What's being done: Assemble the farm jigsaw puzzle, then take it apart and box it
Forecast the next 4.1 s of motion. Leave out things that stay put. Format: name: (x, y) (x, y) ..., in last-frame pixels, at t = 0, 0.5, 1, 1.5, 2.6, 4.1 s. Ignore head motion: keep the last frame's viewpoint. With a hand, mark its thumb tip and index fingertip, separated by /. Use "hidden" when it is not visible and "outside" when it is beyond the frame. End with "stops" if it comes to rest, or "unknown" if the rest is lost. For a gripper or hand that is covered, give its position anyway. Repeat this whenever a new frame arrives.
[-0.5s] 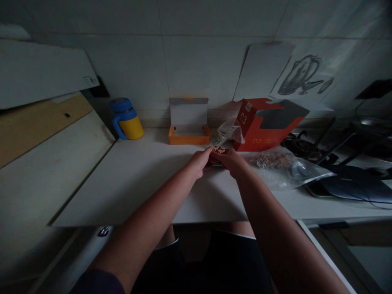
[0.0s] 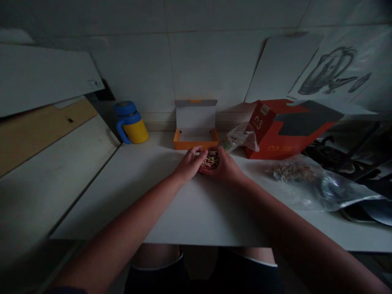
stack of jigsaw puzzle pieces: (210, 160) (209, 164) (211, 163) (212, 164) (208, 167) (197, 144)
right hand: (201, 172)/(209, 152) (200, 176)/(206, 153) (203, 176)/(207, 154) (206, 174)/(207, 155) (201, 178)/(205, 159) (194, 136)/(204, 130)

